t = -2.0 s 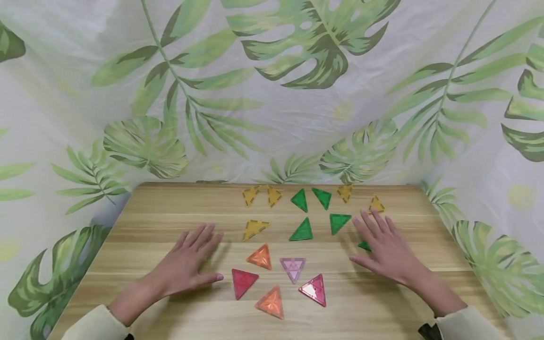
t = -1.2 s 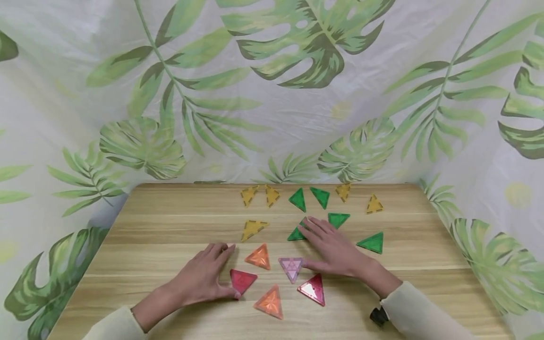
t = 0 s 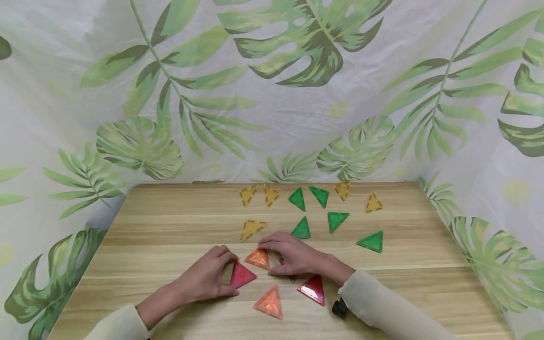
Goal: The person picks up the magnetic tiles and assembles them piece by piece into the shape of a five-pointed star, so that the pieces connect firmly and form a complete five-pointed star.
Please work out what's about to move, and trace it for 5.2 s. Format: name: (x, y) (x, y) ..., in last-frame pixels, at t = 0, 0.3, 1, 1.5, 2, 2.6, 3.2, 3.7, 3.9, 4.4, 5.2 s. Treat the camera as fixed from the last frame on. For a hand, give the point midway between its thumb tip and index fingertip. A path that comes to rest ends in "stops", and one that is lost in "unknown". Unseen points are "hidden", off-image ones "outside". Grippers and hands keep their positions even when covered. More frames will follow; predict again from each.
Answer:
pink triangular magnetic tile: hidden hidden hidden hidden hidden (290, 267) (289, 267) (284, 262) (281, 261) (278, 260) (273, 262)
left hand: (229, 274) (228, 272) (229, 265) (231, 262) (235, 263) (241, 264) (242, 264) (243, 264) (243, 263) (245, 264) (250, 258)
right hand: (254, 257) (254, 258) (253, 262) (249, 265) (258, 260) (277, 270) (278, 270) (271, 263) (267, 262) (263, 261) (271, 261)

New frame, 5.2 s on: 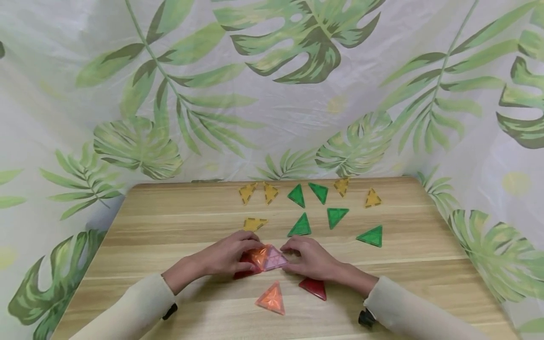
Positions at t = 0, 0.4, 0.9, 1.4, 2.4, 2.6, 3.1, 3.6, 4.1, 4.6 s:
red triangular magnetic tile: (247, 268) (247, 269) (249, 269) (248, 272) (252, 278) (255, 279) stops
pink triangular magnetic tile: (274, 259) (276, 259) (275, 260) (273, 258) (269, 252) stops
red triangular magnetic tile: (315, 288) (315, 288) (315, 286) (314, 286) (301, 262) (299, 259) (292, 254) (284, 253) (280, 254) (280, 253)
right hand: (272, 258) (293, 269) (306, 284) (306, 288) (291, 264) (287, 261) (278, 256) (271, 253) (269, 259) (271, 287)

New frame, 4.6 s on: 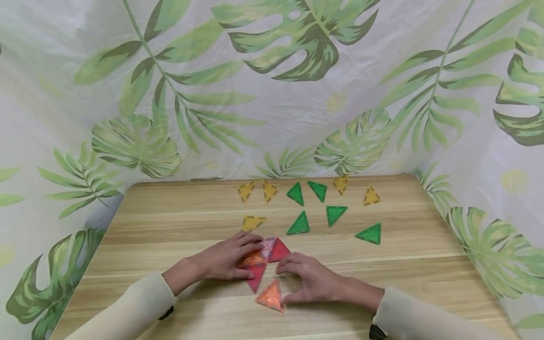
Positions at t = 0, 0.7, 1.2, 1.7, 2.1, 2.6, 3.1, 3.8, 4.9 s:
red triangular magnetic tile: (256, 277) (256, 276) (257, 277) (257, 277) (257, 277) (257, 277) (256, 278) (228, 286) (170, 275)
orange triangular magnetic tile: (253, 258) (253, 258) (252, 259) (253, 259) (253, 259) (252, 259) (253, 261) (226, 269) (172, 257)
pink triangular magnetic tile: (267, 246) (267, 247) (265, 247) (265, 247) (265, 247) (264, 247) (264, 247) (240, 255) (188, 246)
red triangular magnetic tile: (279, 251) (280, 252) (279, 250) (278, 250) (278, 250) (278, 250) (275, 251) (250, 259) (200, 250)
orange triangular magnetic tile: (271, 297) (272, 296) (278, 292) (288, 278) (286, 271) (283, 268) (281, 268) (256, 278) (200, 268)
left hand: (250, 259) (249, 258) (247, 258) (248, 259) (248, 260) (248, 260) (246, 260) (221, 267) (167, 257)
right hand: (270, 285) (268, 295) (273, 291) (284, 278) (282, 271) (278, 269) (273, 260) (248, 271) (196, 255)

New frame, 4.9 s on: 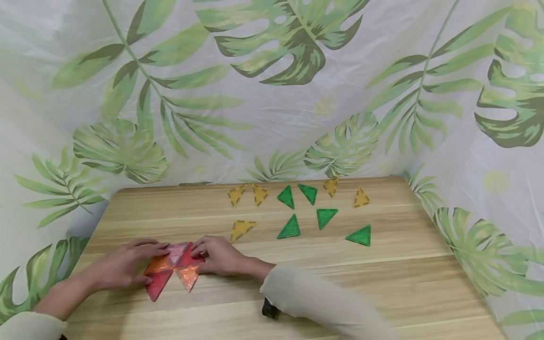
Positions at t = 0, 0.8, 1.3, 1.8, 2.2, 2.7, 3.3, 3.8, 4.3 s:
red triangular magnetic tile: (157, 283) (142, 281) (136, 283) stops
orange triangular magnetic tile: (160, 264) (146, 261) hidden hidden hidden (143, 259) stops
pink triangular magnetic tile: (177, 252) (164, 250) hidden hidden hidden hidden hidden hidden hidden
red triangular magnetic tile: (189, 257) (177, 253) (179, 254) (179, 254) hidden hidden hidden hidden hidden
orange triangular magnetic tile: (189, 276) (175, 273) stops
left hand: (155, 265) (144, 259) (171, 251) (190, 246) (205, 240) (223, 233) stops
right hand: (185, 262) (172, 256) (200, 250) (243, 242) (267, 235) (284, 228) stops

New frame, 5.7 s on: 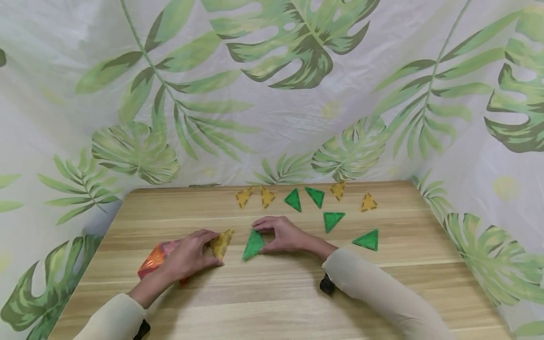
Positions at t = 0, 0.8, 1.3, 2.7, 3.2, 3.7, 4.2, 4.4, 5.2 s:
green triangular magnetic tile: (254, 246) (240, 245) (234, 246) stops
yellow triangular magnetic tile: (244, 197) (244, 197) (244, 197) (244, 197) (244, 197) (244, 197) (244, 198) (245, 200) (252, 217)
yellow triangular magnetic tile: (267, 197) (267, 197) (267, 197) (267, 197) (267, 196) (266, 197) (267, 198) (266, 200) (272, 217)
left hand: (213, 247) (217, 247) (217, 248) (226, 209) (231, 200) (234, 199) (234, 201) (234, 203) (242, 221)
right hand: (247, 239) (234, 240) (230, 242) (258, 200) (257, 199) (255, 200) (255, 201) (255, 202) (261, 220)

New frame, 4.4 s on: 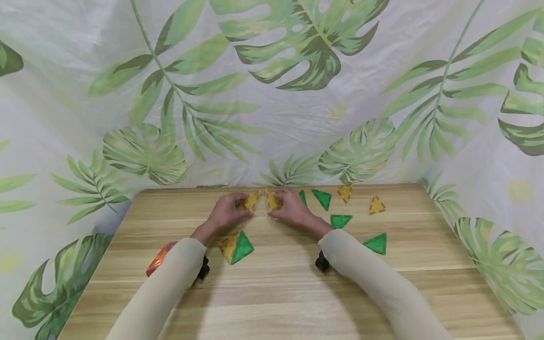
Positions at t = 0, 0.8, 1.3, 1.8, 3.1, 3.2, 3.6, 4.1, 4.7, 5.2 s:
yellow triangular magnetic tile: (252, 201) (258, 219) (261, 225) stops
yellow triangular magnetic tile: (273, 201) (278, 219) (279, 225) (278, 227) (278, 227) (278, 227) hidden hidden hidden hidden
left hand: (241, 204) (248, 222) (252, 228) (254, 231) (264, 222) (268, 220) (281, 211) (290, 204) (295, 204) (294, 204)
right hand: (261, 204) (267, 221) (268, 228) (266, 231) (279, 224) (284, 222) (302, 210) (311, 201) stops

